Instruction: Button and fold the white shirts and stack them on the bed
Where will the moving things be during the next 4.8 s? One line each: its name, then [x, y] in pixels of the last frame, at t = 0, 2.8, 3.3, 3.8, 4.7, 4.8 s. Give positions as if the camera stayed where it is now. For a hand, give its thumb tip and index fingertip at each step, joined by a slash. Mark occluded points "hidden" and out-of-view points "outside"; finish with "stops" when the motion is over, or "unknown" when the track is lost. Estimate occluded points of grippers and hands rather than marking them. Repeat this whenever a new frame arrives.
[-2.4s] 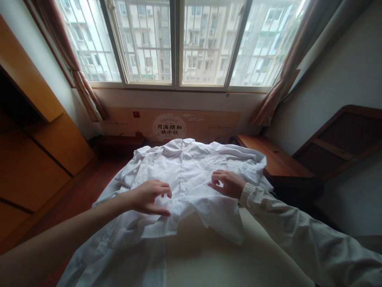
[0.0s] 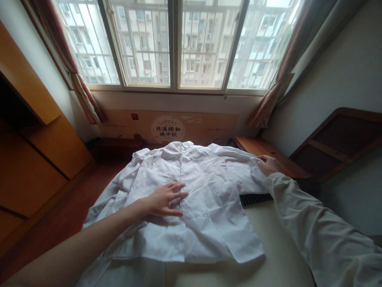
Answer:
left hand: [180, 218]/[189, 195] [128, 156]/[126, 158] [122, 155]/[123, 155] [147, 162]/[150, 160] [180, 201]/[186, 181] [180, 202]/[185, 182]
right hand: [255, 160]/[255, 160] [260, 148]/[264, 148] [273, 150]/[271, 145] [243, 163]/[253, 165] [236, 182]/[243, 183] [236, 185]/[242, 185]

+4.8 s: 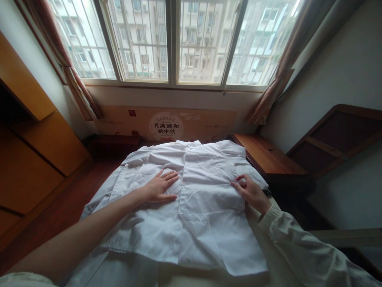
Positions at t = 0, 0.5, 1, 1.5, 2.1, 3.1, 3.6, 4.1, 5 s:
left hand: [176, 198]/[181, 178] [178, 216]/[187, 188] [189, 230]/[191, 194] [166, 153]/[166, 148] [163, 151]/[159, 151] [160, 141]/[158, 144] [164, 151]/[161, 149] [164, 138]/[160, 140] [165, 150]/[162, 145]
right hand: [232, 182]/[238, 181] [209, 189]/[209, 172] [203, 169]/[204, 162] [200, 148]/[203, 150] [193, 149]/[195, 143] [197, 140]/[197, 134] [185, 155]/[186, 146] [186, 155]/[187, 148] [188, 155]/[193, 148]

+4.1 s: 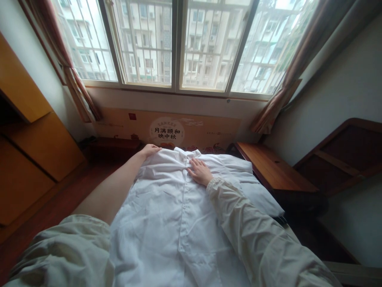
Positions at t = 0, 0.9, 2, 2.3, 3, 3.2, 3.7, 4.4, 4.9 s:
white button-up shirt: [184, 201] [184, 202] [182, 206] [183, 211] stops
left hand: [164, 149]/[159, 151] [164, 163]/[162, 156] [177, 181]/[176, 169] [181, 180]/[183, 172] [184, 185]/[187, 180] [184, 185]/[188, 180] [184, 185]/[188, 180] [184, 187]/[188, 182] [188, 195]/[191, 187]
right hand: [188, 169]/[189, 161] [190, 170]/[195, 161] [185, 220]/[183, 195] [189, 247]/[184, 212] [189, 174]/[188, 173] [189, 176]/[186, 172] [189, 176]/[186, 175] [189, 176]/[185, 173] [187, 176]/[184, 170]

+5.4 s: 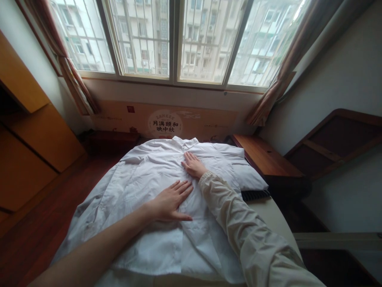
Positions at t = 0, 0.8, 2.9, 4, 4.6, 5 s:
left hand: [191, 221]/[196, 188] [190, 205]/[191, 183] [187, 182]/[186, 182] [170, 154]/[168, 149] [158, 145]/[157, 145] [175, 160]/[174, 149]
right hand: [182, 163]/[184, 154] [181, 163]/[186, 153] [243, 140]/[243, 133] [208, 150]/[209, 155] [214, 142]/[213, 141] [202, 158]/[203, 146]

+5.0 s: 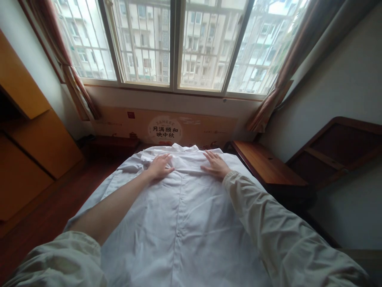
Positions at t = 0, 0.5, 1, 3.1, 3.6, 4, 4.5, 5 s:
white button-up shirt: [181, 197] [180, 200] [186, 198] hidden hidden [192, 199] stops
left hand: [174, 169]/[173, 157] [170, 169]/[165, 159] [171, 169]/[167, 160] unknown
right hand: [202, 167]/[203, 154] [216, 162]/[223, 160] [225, 150]/[227, 151] [217, 173]/[223, 164] [217, 173]/[223, 164] [217, 173]/[223, 164] [217, 173]/[223, 164] [219, 162]/[221, 157]

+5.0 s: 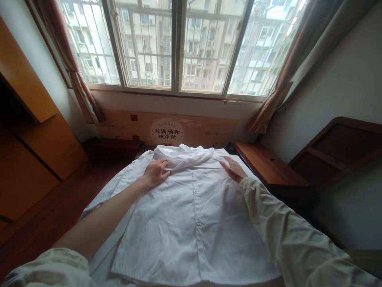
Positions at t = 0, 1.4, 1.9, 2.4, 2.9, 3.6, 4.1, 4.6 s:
white button-up shirt: [195, 196] [186, 195] [192, 196] stops
left hand: [169, 171]/[169, 168] [154, 161]/[154, 165] [153, 162]/[151, 166] [164, 168]/[165, 160] [166, 161]/[164, 153] [166, 150]/[166, 150] [170, 158]/[167, 152] [160, 153]/[158, 153]
right hand: [220, 162]/[222, 157] [165, 142]/[165, 137] [192, 157]/[193, 153] [198, 162]/[191, 157] [206, 159]/[208, 159] [220, 151]/[223, 152] [225, 158]/[230, 154] [226, 155]/[228, 153]

